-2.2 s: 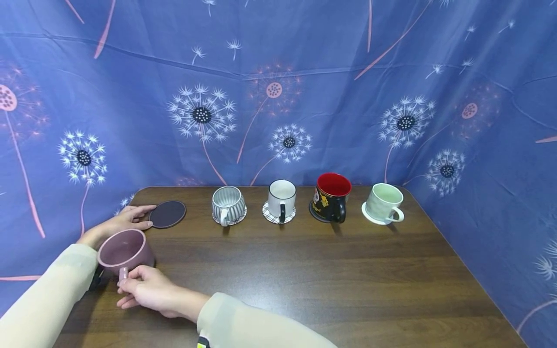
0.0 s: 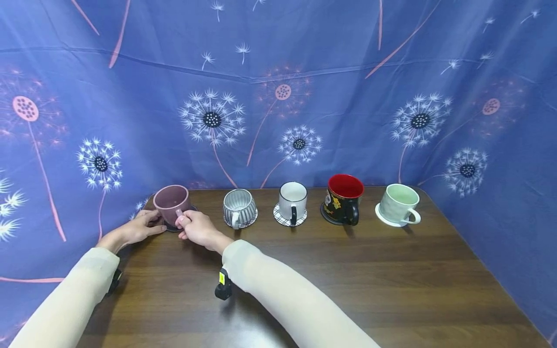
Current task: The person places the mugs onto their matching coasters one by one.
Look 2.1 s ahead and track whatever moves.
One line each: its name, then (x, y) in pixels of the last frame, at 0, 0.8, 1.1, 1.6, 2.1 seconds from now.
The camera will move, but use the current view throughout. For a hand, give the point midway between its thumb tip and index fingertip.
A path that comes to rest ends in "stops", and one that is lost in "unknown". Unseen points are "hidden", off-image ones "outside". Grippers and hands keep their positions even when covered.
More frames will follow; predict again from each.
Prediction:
right hand: (178, 223) (175, 224) (171, 226) (168, 229) (176, 231)

